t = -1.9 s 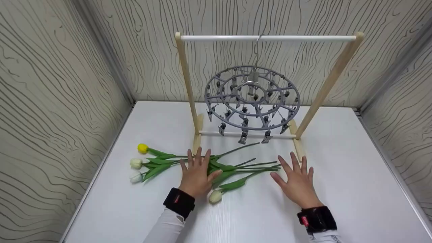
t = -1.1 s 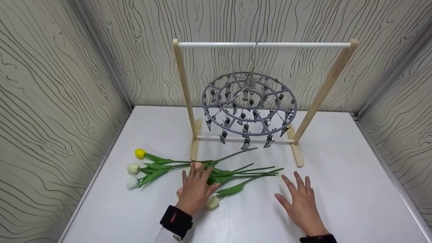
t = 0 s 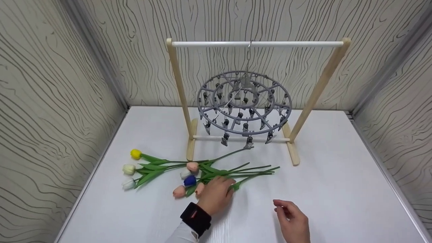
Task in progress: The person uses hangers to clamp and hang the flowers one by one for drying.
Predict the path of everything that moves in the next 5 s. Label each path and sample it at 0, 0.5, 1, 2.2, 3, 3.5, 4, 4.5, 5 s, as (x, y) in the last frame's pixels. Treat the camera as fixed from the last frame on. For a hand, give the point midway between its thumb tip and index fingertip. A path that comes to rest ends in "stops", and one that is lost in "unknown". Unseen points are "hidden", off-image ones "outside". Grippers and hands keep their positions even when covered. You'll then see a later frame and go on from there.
pink tulip: (232, 173) (234, 173) (239, 173) (269, 180) (257, 173) (244, 162) (238, 156) (238, 150) (238, 147)
left hand: (239, 190) (234, 178) (240, 179) (266, 190) (259, 187) (249, 180) (243, 175) (242, 168) (242, 165)
right hand: (281, 209) (280, 203) (276, 196) (274, 181) (260, 176) (260, 153) (250, 147) (253, 153) (259, 150)

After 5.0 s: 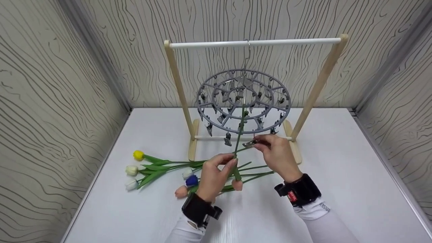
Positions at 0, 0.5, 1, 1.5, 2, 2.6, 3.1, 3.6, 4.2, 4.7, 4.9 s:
pink tulip: (238, 146) (239, 144) (244, 145) (250, 147) (252, 147) (251, 146) (250, 148) (253, 152) (255, 152) (263, 151) (266, 150)
left hand: (242, 164) (244, 162) (248, 163) (252, 163) (253, 162) (253, 162) (255, 163) (258, 162) (259, 161) (265, 160) (263, 160)
right hand: (259, 149) (264, 150) (264, 152) (263, 153) (263, 152) (263, 152) (268, 149) (277, 155) (286, 164) (287, 167) (287, 168)

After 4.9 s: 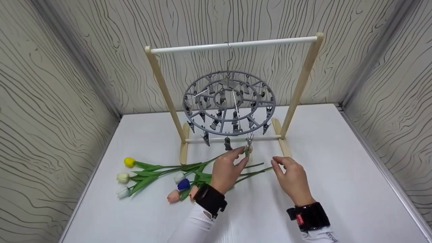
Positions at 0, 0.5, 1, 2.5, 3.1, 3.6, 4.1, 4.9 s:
pink tulip: (248, 147) (258, 117) stops
blue tulip: (203, 181) (203, 181) (203, 181) (220, 171) (219, 174) (215, 179) (215, 180) (226, 181)
left hand: (252, 159) (224, 174) (216, 177) (229, 179) (239, 187) (243, 189) (244, 189) (245, 185)
right hand: (277, 166) (275, 171) (270, 176) (260, 179) (256, 179) (253, 179) (262, 167) (267, 132)

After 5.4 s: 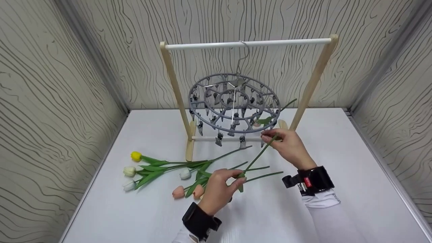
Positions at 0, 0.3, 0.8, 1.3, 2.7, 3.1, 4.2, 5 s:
blue tulip: (247, 169) (246, 168) (244, 164) (241, 163) (241, 151) (239, 148) (243, 145) (243, 144)
round gray clip hanger: (234, 104) (238, 102) (236, 102) (238, 102) (243, 101) (236, 103) (238, 104) (240, 106)
left hand: (250, 182) (250, 181) (246, 178) (244, 177) (247, 166) (246, 162) (249, 157) (249, 155)
right hand: (266, 141) (262, 142) (252, 143) (266, 143) (259, 144) (258, 148) stops

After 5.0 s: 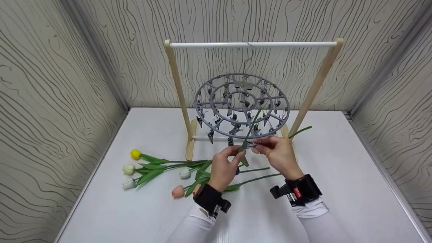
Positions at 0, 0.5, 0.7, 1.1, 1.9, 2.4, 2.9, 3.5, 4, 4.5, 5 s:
blue tulip: (244, 145) (243, 143) (243, 144) (244, 145) (244, 145) (244, 145) (246, 145) (247, 145) (245, 147) (246, 147) (254, 143)

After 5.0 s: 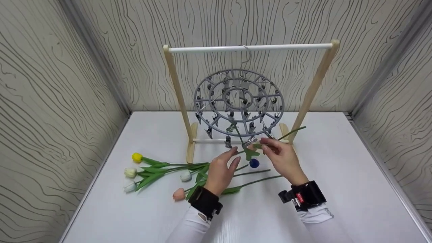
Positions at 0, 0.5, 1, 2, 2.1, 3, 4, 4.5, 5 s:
cream-white tulip: (240, 186) (240, 186) (240, 186) (240, 187) (241, 187) (260, 192) (262, 175) (251, 166) (249, 164)
left hand: (244, 158) (229, 172) (228, 188) (223, 200) (224, 202) (241, 211) (253, 198) (251, 194) (247, 191)
right hand: (266, 149) (274, 164) (274, 184) (272, 200) (272, 201) (269, 196) (261, 184) (251, 177) (263, 160)

